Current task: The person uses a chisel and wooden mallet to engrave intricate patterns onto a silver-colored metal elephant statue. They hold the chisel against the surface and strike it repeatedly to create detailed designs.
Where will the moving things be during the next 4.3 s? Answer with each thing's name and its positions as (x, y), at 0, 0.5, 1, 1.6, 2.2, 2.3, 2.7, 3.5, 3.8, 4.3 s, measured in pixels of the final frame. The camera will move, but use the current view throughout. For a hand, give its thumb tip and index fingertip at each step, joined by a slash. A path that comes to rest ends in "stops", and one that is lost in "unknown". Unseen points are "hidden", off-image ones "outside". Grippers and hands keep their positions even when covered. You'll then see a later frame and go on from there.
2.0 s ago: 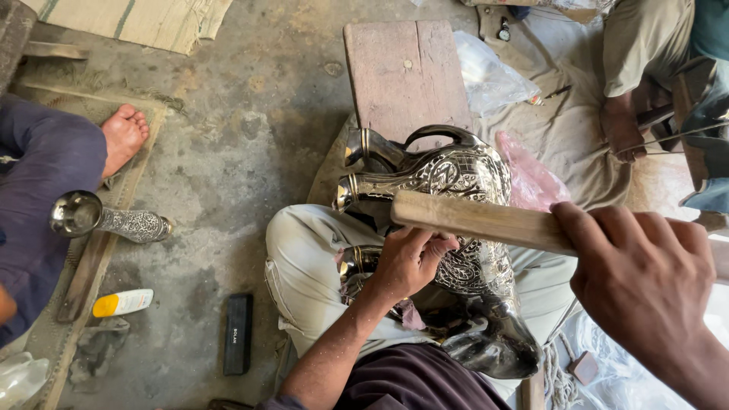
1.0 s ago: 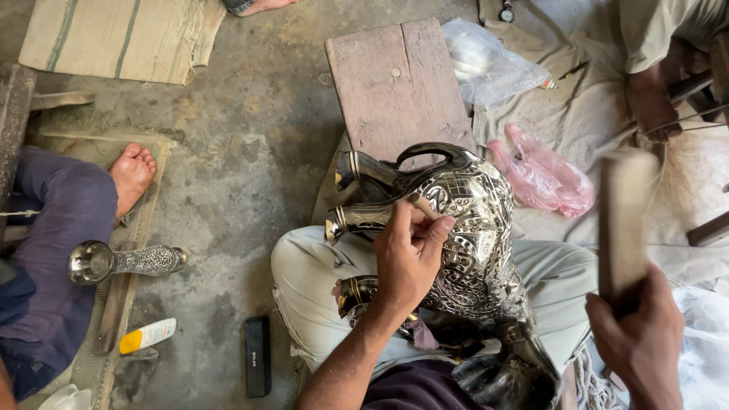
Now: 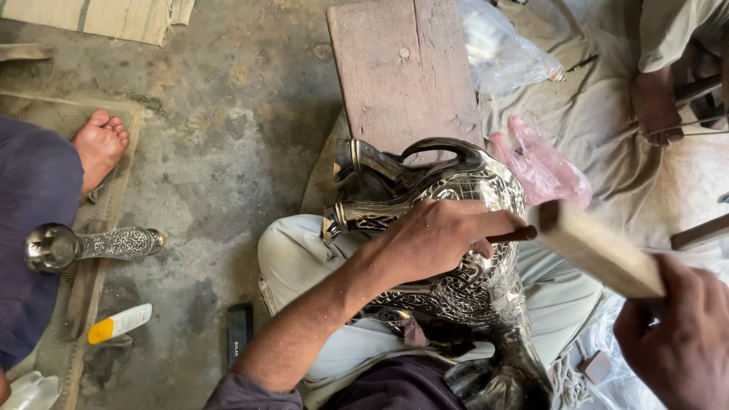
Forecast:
wooden mallet stick: (609, 260) (619, 205) (529, 170) (552, 195) (592, 185) (565, 153) (675, 207) (641, 292) (698, 246) (630, 183)
small metal chisel: (509, 236) (495, 216) (446, 209) (418, 236) (444, 219) (441, 218) (504, 225) (546, 259) (531, 229) (491, 209)
left hand: (487, 228)/(531, 225) (486, 228)/(502, 209) (466, 223)/(442, 209) (445, 234)/(431, 233) (467, 229)/(451, 230) (467, 228)/(451, 229) (488, 227)/(509, 215) (523, 234)/(569, 241) (505, 232)/(525, 221) (486, 224)/(488, 206)
right hand: (644, 292)/(664, 261) (645, 244)/(673, 205) (591, 170)/(563, 139) (671, 204)/(616, 152) (672, 207)/(629, 154) (653, 197)/(625, 134) (683, 271)/(705, 220) (634, 304)/(663, 301) (644, 286)/(688, 282) (700, 226)/(681, 180)

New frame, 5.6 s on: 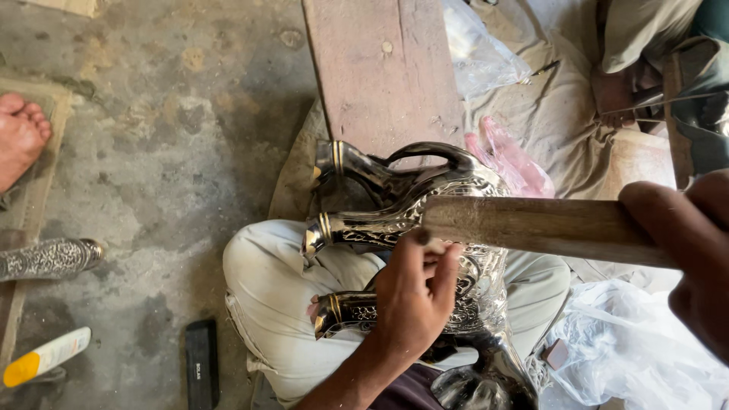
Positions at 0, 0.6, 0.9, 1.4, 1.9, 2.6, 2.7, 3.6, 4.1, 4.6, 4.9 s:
wooden mallet stick: (569, 229) (580, 213) (582, 170) (615, 261) (647, 332) (598, 232) (651, 205) (598, 226) (676, 160) (649, 269) (621, 249)
small metal chisel: (433, 243) (446, 228) (439, 230) (518, 234) (549, 259) (506, 227) (500, 222) (443, 230) (470, 237) (540, 250) (525, 234)
left hand: (456, 241)/(448, 237) (470, 239)/(451, 223) (465, 241)/(449, 238) (503, 241)/(526, 219) (518, 245)/(573, 242) (491, 238)/(506, 215) (498, 243)/(493, 222) (468, 239)/(454, 234) (491, 250)/(473, 241) (511, 259)/(535, 240) (518, 251)/(527, 228)
right hand: (677, 241)/(637, 192) (650, 235)/(619, 197) (641, 225)/(637, 166) (643, 292)/(662, 266) (607, 326)/(639, 313) (658, 272)/(656, 230) (671, 266)/(662, 220) (687, 252)/(658, 203) (661, 247)/(680, 194) (623, 306)/(646, 288) (644, 291)/(656, 259)

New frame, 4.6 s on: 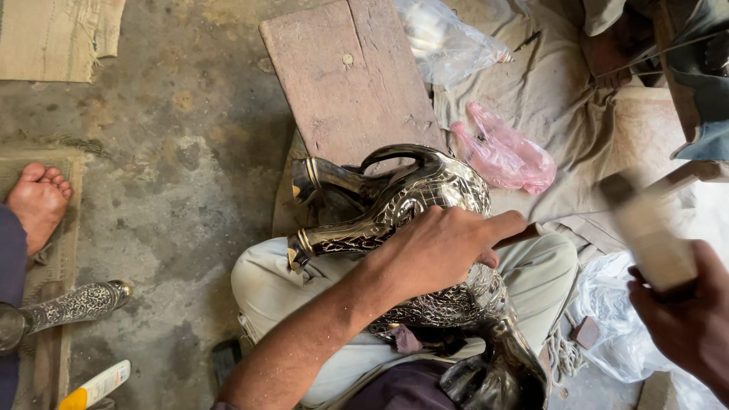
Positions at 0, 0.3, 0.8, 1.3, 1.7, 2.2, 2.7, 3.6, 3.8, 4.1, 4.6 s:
wooden mallet stick: (652, 237) (617, 221) (572, 195) (595, 189) (453, 308) (477, 278) (492, 239) (599, 237) (580, 268) (545, 270) (570, 298)
small metal chisel: (514, 237) (494, 223) (452, 234) (449, 230) (407, 265) hidden hidden (445, 218) (498, 246) (513, 263) (514, 281)
left hand: (488, 249)/(506, 228) (491, 241)/(495, 217) (464, 247)/(455, 224) (458, 244)/(452, 224) (434, 269)/(418, 262) (433, 268)/(426, 259) (441, 258)/(430, 241) (463, 243)/(456, 209) (478, 243)/(520, 234) (484, 248)/(528, 254) (487, 265)/(526, 271)
right hand: (629, 280)/(651, 258) (648, 262)/(654, 227) (639, 219)/(624, 181) (646, 224)/(635, 188) (544, 281)/(519, 237) (540, 275)/(513, 226) (571, 237)/(526, 194) (573, 295)/(600, 289) (547, 309)/(569, 308) (544, 311)/(566, 300) (553, 296)/(573, 290)

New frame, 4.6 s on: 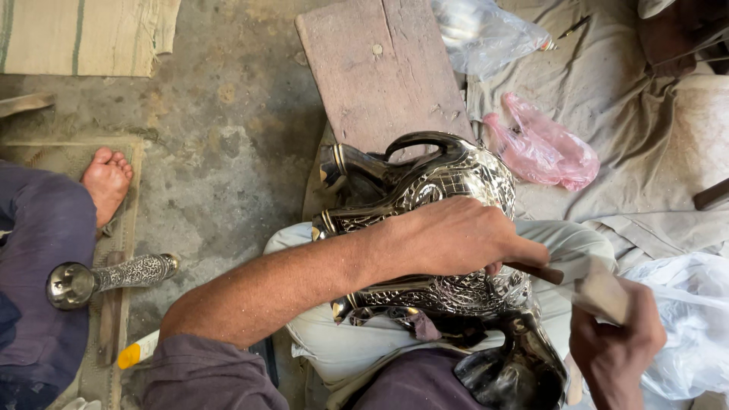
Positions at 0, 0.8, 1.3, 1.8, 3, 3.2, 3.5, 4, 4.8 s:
wooden mallet stick: (606, 296) (609, 258) (580, 201) (513, 185) (604, 258) (625, 268) (590, 257) (594, 273) (663, 267)
small metal chisel: (532, 269) (520, 245) (493, 220) (432, 213) (502, 233) (510, 212) (521, 224) (522, 259) (503, 236)
left hand: (504, 251)/(547, 259) (486, 224)/(541, 231) (471, 227)/(500, 212) (450, 228)/(438, 227) (478, 225)/(510, 223) (482, 213)/(527, 200) (485, 214)/(546, 206) (506, 236)/(553, 243) (472, 220)/(518, 220)
right hand: (586, 294)/(610, 288) (602, 282)/(633, 270) (609, 237)/(633, 217) (599, 202)/(578, 153) (630, 301)/(658, 292) (590, 307)/(623, 307) (591, 302)/(619, 290) (593, 285)/(618, 284) (594, 269)/(610, 265)

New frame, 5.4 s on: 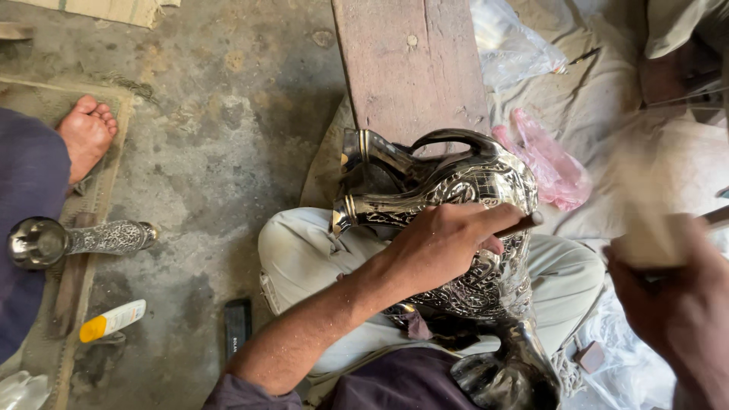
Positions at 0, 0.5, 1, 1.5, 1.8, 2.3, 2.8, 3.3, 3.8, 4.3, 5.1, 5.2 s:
wooden mallet stick: (649, 211) (530, 204) (498, 207) (503, 175) (517, 198) (625, 255) (576, 263) (600, 282) (580, 261) (567, 221) (561, 187) (574, 169)
small metal chisel: (516, 227) (461, 226) (437, 231) (440, 226) (451, 231) (481, 212) (518, 238) (515, 254) (509, 244) (492, 230) (472, 218) (475, 216)
left hand: (487, 232)/(521, 221) (476, 238)/(464, 233) (464, 239)/(448, 239) (468, 238)/(452, 238) (473, 246)/(458, 243) (489, 233)/(483, 218) (496, 236)/(530, 229) (479, 229)/(530, 245) (485, 227)/(523, 239) (470, 228)/(504, 218) (487, 234)/(474, 221) (491, 234)/(474, 224)
right hand: (613, 253)/(643, 237) (610, 226)/(592, 189) (587, 203)/(557, 184) (599, 198)/(594, 156) (613, 209)/(595, 182) (607, 298)/(637, 276) (570, 305)/(602, 297) (609, 297)/(629, 293) (595, 287)/(616, 277) (616, 252)/(626, 235) (627, 223)/(625, 201) (624, 213)/(632, 175)

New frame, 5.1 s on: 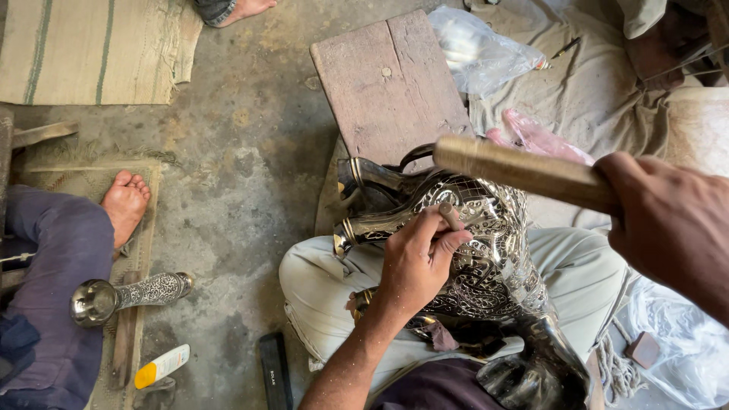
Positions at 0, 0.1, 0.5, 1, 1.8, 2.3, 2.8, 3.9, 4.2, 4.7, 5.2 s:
wooden mallet stick: (547, 177) (548, 157) (531, 160) (513, 193) (586, 244) (614, 266) (654, 309) (649, 340) (649, 333) (656, 344) (660, 339)
small metal chisel: (452, 218) (456, 216) (461, 212) (461, 217) (503, 238) (466, 225) (537, 270) (534, 279) stops
left hand: (469, 231)/(455, 221) (473, 230)/(456, 223) (475, 228)/(461, 217) (477, 230)/(458, 224) (488, 245)/(511, 230) (478, 245)/(473, 227) (502, 260)/(548, 263) (497, 273)/(536, 270) (501, 276)/(539, 273) (503, 277)/(544, 272) (498, 271)/(537, 269)
right hand: (620, 200)/(613, 178) (607, 189)/(605, 152) (582, 198)/(595, 164) (605, 220)/(603, 199) (584, 292)/(623, 274) (580, 316)/(614, 323) (610, 337)/(628, 331) (608, 323)/(627, 320) (591, 317)/(608, 314) (626, 321)/(645, 317) (610, 319)/(627, 317)

